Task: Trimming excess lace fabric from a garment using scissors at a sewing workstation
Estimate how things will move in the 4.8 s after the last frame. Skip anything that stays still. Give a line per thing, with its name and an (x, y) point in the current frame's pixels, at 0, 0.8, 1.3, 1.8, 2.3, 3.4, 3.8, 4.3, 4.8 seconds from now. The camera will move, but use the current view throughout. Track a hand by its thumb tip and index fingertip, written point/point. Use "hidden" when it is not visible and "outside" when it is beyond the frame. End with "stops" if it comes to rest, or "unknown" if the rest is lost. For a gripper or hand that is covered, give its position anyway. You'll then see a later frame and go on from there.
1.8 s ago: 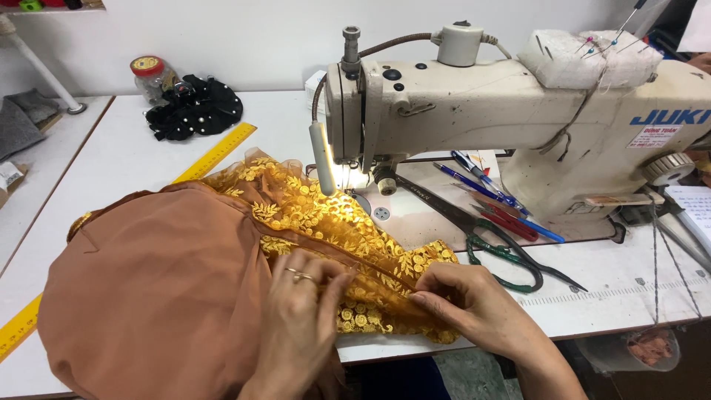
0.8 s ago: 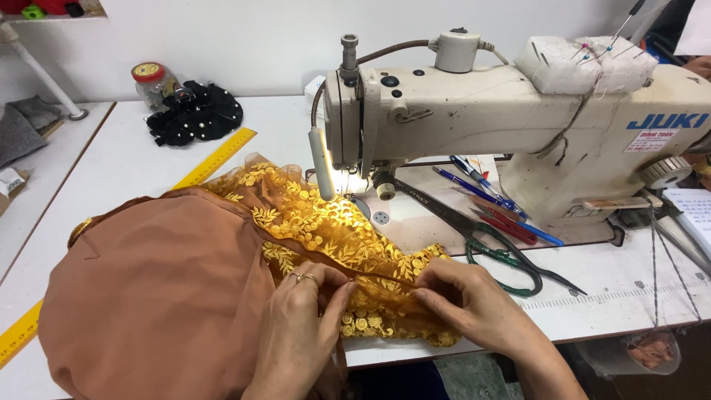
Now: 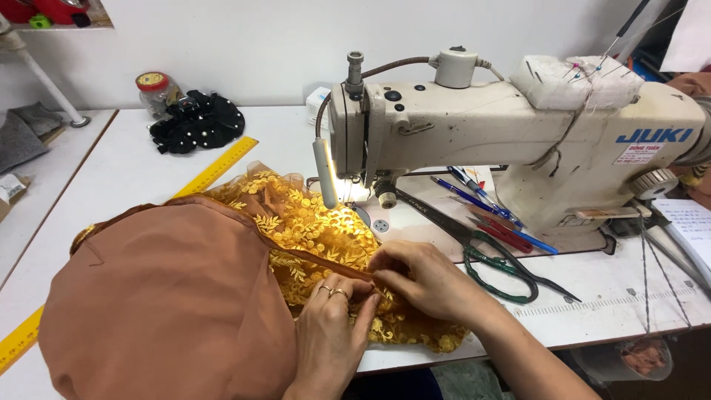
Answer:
large green-handled tailor scissors: (469, 238) (470, 239) (520, 274) (480, 344) (481, 340) (482, 334) (479, 332) (479, 326) (475, 325)
left hand: (376, 296)/(367, 293) (363, 295)/(361, 297) (359, 294)/(356, 293) (362, 296)/(355, 292) (362, 294)/(359, 291) (368, 290)/(366, 284) stops
right hand: (374, 276)/(373, 275) (498, 280)/(471, 229) (521, 289)/(528, 279) (521, 388)/(534, 398) (535, 370)/(514, 352) (522, 356)/(507, 380) (514, 352)/(491, 357) (509, 346)/(493, 334) (499, 342)/(483, 350)

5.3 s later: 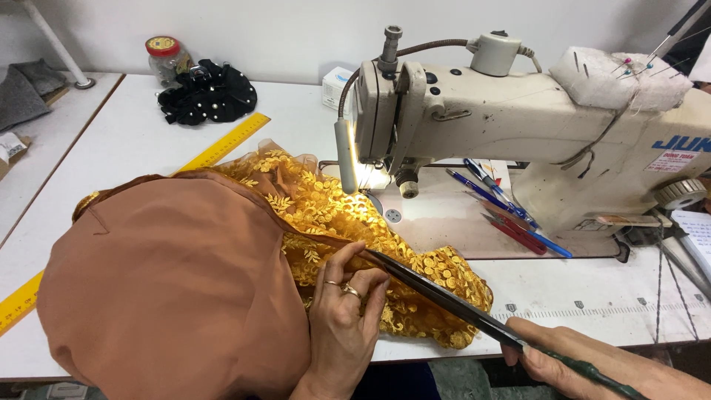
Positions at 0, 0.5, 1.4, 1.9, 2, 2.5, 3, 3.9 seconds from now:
large green-handled tailor scissors: (495, 329) (496, 327) (514, 322) (513, 318) (512, 316) (491, 305) (482, 295) (475, 289)
right hand: (525, 350)/(503, 365) (516, 354)/(508, 368) (547, 334)/(514, 359) (532, 323)/(542, 371) (537, 329)/(542, 366) (505, 307)/(497, 344) (504, 308)/(478, 326) (493, 296)/(464, 310)

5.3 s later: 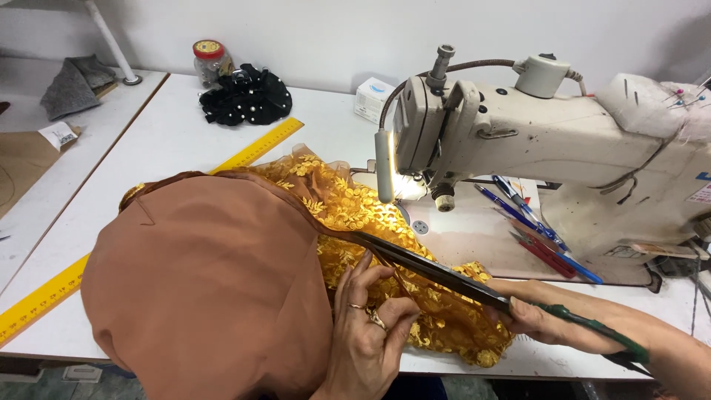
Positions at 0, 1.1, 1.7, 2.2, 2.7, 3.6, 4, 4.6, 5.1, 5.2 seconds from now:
large green-handled tailor scissors: (489, 298) (479, 292) (474, 290) (471, 288) (468, 288) (470, 288) (553, 297) (520, 252) stops
brown garment with gold lace: (308, 263) (309, 263) (309, 263) (309, 262) (308, 261) (310, 261) (314, 260) (322, 269) stops
left hand: (410, 313)/(414, 310) (412, 319)/(410, 317) (411, 321)/(409, 319) (410, 326)/(410, 326) (411, 328)/(412, 327) (415, 333)/(416, 332) (405, 329)/(405, 329) (380, 314)/(379, 313) (406, 325)/(397, 314) (406, 322)/(401, 319)
right hand: (515, 309)/(468, 284) (504, 305)/(457, 282) (491, 302)/(497, 322) (492, 301)/(451, 288) (483, 294)/(447, 311) (480, 296)/(440, 304) (556, 322)/(546, 319) (522, 283)/(521, 243) (526, 264)/(524, 234) (517, 282)/(508, 249)

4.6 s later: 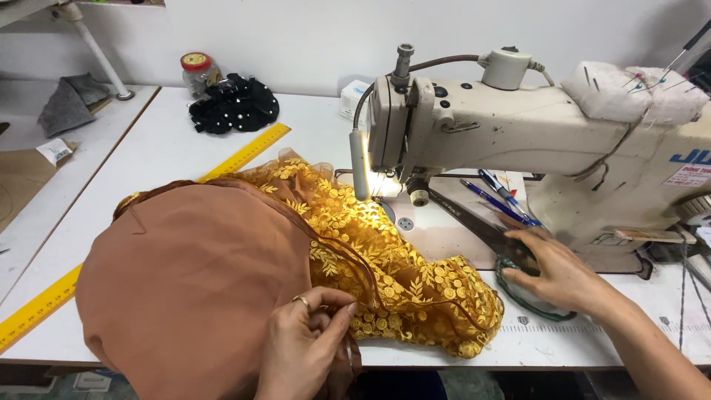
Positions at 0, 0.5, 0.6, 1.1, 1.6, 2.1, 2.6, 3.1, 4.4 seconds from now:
brown garment with gold lace: (297, 267) (296, 267) (298, 266) (294, 267) (290, 265) (291, 254) (285, 256) (290, 262) (286, 255)
left hand: (354, 308)/(353, 307) (378, 317)/(372, 307) (378, 314)/(375, 312) (352, 295)/(352, 300) (220, 278)/(223, 281) (310, 275)/(292, 258) (320, 275)/(322, 276) (305, 253)/(307, 260) (327, 248)/(321, 250)
right hand: (503, 274)/(502, 234) (502, 254)/(500, 225) (487, 271)/(477, 239) (389, 298)/(388, 282) (414, 261)/(410, 263) (408, 264)/(403, 265) (357, 271)/(356, 266) (364, 244)/(365, 258) (377, 247)/(379, 262)

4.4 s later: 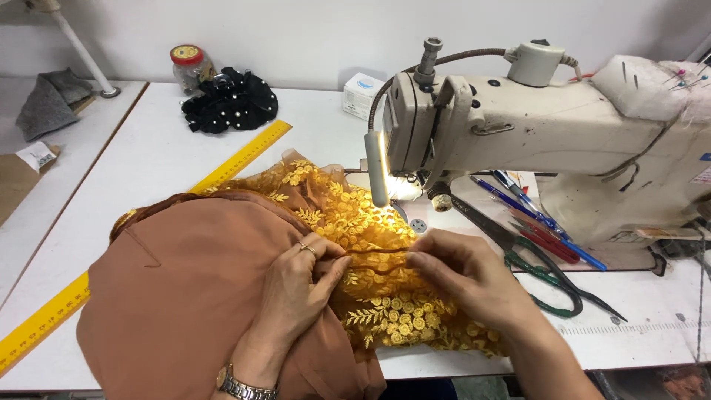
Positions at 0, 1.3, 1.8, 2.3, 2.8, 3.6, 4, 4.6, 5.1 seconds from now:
brown garment with gold lace: (306, 269) (306, 266) (306, 269) (320, 267) stops
left hand: (348, 259)/(340, 261) (341, 251)/(336, 261) (341, 251)/(339, 259) (324, 246)/(321, 259) stops
right hand: (407, 260)/(408, 275) (500, 270)/(499, 286) (404, 294)/(427, 307) (623, 257)/(636, 295) (413, 276)/(403, 254) (416, 235)/(417, 241) (456, 241)/(452, 249) (494, 269)/(492, 270) (444, 246)/(445, 265)

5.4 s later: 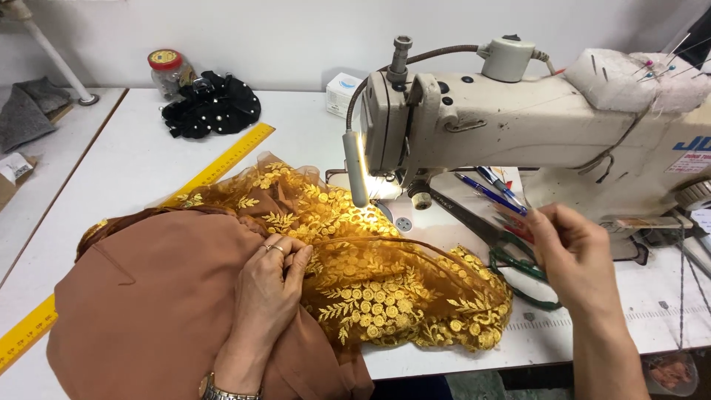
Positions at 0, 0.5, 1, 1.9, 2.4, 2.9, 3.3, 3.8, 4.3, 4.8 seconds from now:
right hand: (528, 214)/(527, 238) (376, 270)/(384, 269) (394, 257)/(396, 260) (329, 267)/(342, 258) (350, 248)/(358, 258) (315, 254)/(330, 251) (337, 254)/(346, 261) (335, 249)/(339, 254) (369, 244)/(373, 249) (373, 263)/(377, 257)

